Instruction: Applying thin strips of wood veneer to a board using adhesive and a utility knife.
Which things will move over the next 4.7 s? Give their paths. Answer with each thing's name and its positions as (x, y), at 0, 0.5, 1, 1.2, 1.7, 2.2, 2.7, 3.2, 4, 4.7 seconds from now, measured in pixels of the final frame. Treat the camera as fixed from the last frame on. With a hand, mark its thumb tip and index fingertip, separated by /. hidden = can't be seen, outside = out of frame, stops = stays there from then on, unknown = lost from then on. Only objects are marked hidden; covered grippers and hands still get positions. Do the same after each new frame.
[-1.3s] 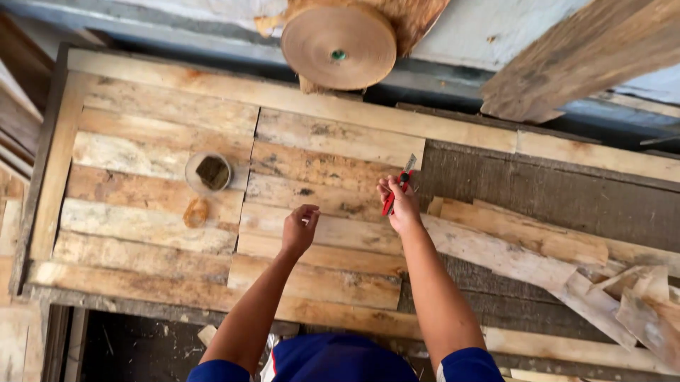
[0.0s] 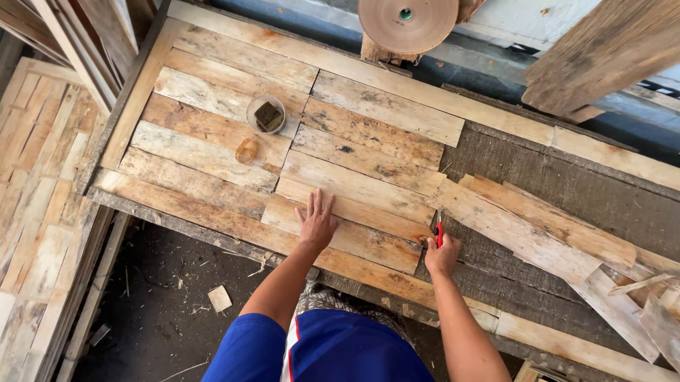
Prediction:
red utility knife: (439, 230) (439, 231) (437, 231) (437, 231) (429, 233) (429, 232) (426, 231) (404, 217) (337, 187) (329, 161)
left hand: (339, 223)/(334, 195) (347, 239)/(337, 195) (346, 240)/(334, 194) (346, 241)/(334, 194) (347, 240)/(334, 193) (347, 241)/(332, 191) (346, 242)/(331, 188) (346, 242)/(330, 189) (342, 237)/(327, 186) (294, 161)/(293, 145)
right hand: (429, 237)/(440, 233) (429, 236)/(439, 235) (426, 235)/(441, 232) (428, 237)/(441, 233) (412, 240)/(432, 228) (413, 238)/(432, 227) (414, 237)/(431, 226) (403, 218)/(414, 210) (339, 195)/(340, 180) (333, 164)/(330, 154)

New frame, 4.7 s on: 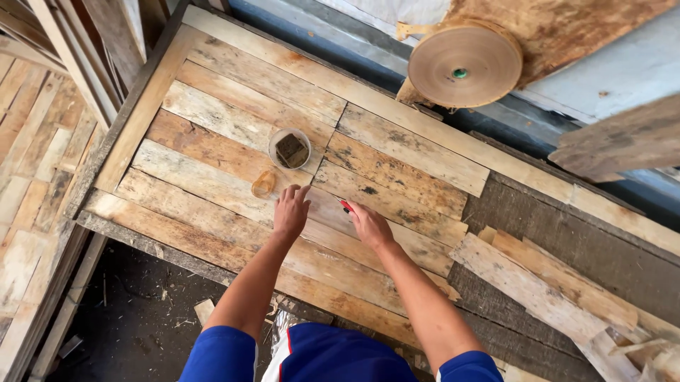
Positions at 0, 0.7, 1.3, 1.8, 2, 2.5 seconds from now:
red utility knife: (347, 207) (324, 189) stops
right hand: (351, 211)/(348, 199) (330, 195)/(324, 184) (328, 194)/(324, 181) (330, 194)/(322, 183) (328, 191)/(320, 182) (329, 192)/(324, 190)

